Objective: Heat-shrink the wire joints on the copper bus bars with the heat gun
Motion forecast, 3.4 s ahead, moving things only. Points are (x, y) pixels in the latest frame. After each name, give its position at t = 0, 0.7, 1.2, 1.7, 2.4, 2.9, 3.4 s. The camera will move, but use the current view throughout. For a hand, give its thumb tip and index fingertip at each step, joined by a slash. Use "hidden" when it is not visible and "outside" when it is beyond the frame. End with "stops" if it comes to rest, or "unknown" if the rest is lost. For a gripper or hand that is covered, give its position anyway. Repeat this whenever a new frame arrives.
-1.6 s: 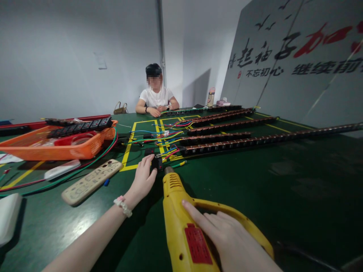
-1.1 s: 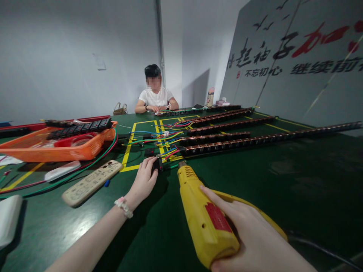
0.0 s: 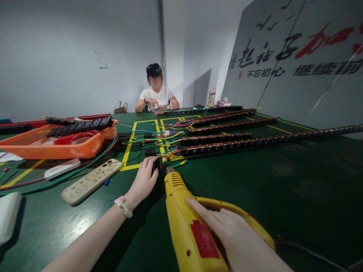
yellow heat gun: (192, 224) (210, 211) (192, 224) (190, 224) (202, 216) (192, 223) (212, 225)
right hand: outside/(190, 197) (215, 264)/(211, 181) (202, 268)/(194, 196) (202, 266)/(191, 199) outside/(205, 189) outside/(196, 195) outside/(212, 197)

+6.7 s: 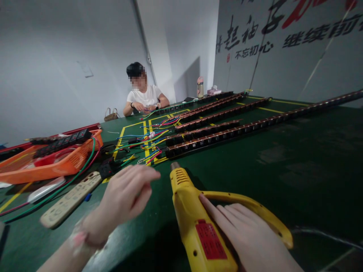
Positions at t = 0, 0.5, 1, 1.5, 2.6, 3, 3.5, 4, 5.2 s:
yellow heat gun: (199, 222) (198, 219) (194, 221) (184, 222) (169, 219) (170, 220) (167, 227) (164, 234) (167, 233)
right hand: (215, 261)/(200, 199) (219, 250)/(202, 199) (217, 251)/(196, 198) (198, 250)/(182, 206) outside/(167, 201) outside/(168, 200) outside/(164, 210) (183, 262)/(158, 215) (186, 267)/(179, 227)

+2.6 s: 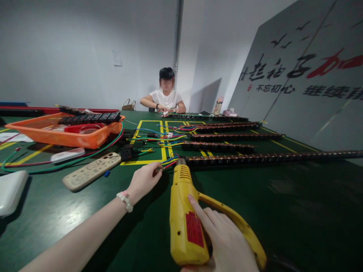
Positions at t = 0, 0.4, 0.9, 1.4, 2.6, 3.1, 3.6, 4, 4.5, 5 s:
yellow heat gun: (189, 213) (189, 215) (188, 220) (183, 225) (183, 226) (186, 218) (185, 225) (184, 227) (183, 227) (190, 217)
left hand: (161, 171)/(163, 170) (162, 171)/(168, 168) (164, 169)/(163, 171) (162, 172)/(163, 173) (162, 172)/(161, 176) (163, 174)/(162, 179) (163, 170)/(161, 177) (163, 168)/(161, 174) (163, 170)/(160, 176) (163, 171)/(160, 177)
right hand: outside/(191, 196) (186, 271)/(192, 196) (189, 268)/(188, 203) (196, 256)/(183, 206) (200, 261)/(195, 224) outside/(197, 219) (202, 254)/(197, 224) (211, 253)/(198, 227) (194, 260)/(197, 224) outside/(202, 221)

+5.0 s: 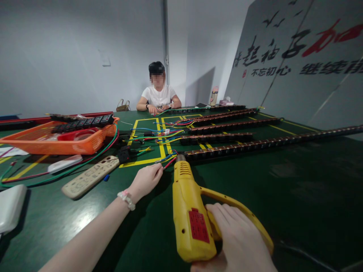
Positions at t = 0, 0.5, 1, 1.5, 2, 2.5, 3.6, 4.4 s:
yellow heat gun: (192, 212) (191, 220) (189, 224) (191, 210) (190, 217) (189, 224) (191, 219) (190, 223)
right hand: (193, 269)/(205, 215) (203, 260)/(201, 215) (209, 253)/(201, 220) (191, 271)/(204, 209) (198, 262)/(200, 213) (213, 253)/(203, 222) (201, 259)/(203, 215) (208, 255)/(204, 220)

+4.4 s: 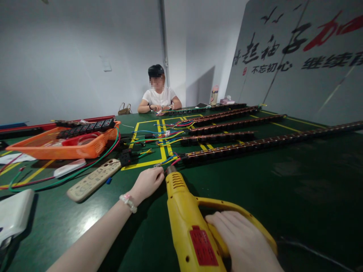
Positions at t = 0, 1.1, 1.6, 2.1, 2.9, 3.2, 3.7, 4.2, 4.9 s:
yellow heat gun: (191, 224) (193, 222) hidden hidden (195, 213) (195, 212) (194, 227) (194, 228) (194, 210)
right hand: (209, 256)/(205, 221) (216, 248)/(207, 221) unknown

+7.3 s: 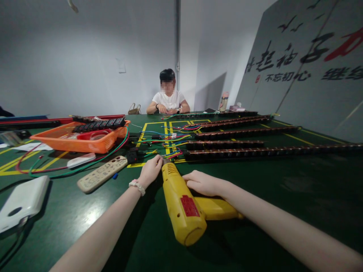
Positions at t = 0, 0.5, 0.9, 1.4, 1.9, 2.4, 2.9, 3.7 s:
yellow heat gun: (184, 202) (188, 204) (188, 202) (189, 203) (185, 202) (186, 202) (198, 194) (194, 198)
right hand: (186, 184)/(186, 191) (193, 190)/(190, 190) (193, 187)/(191, 185) (193, 186)/(192, 185) (192, 186)/(186, 182) (190, 187)/(188, 182) (202, 181)/(199, 178) (197, 182)/(194, 180)

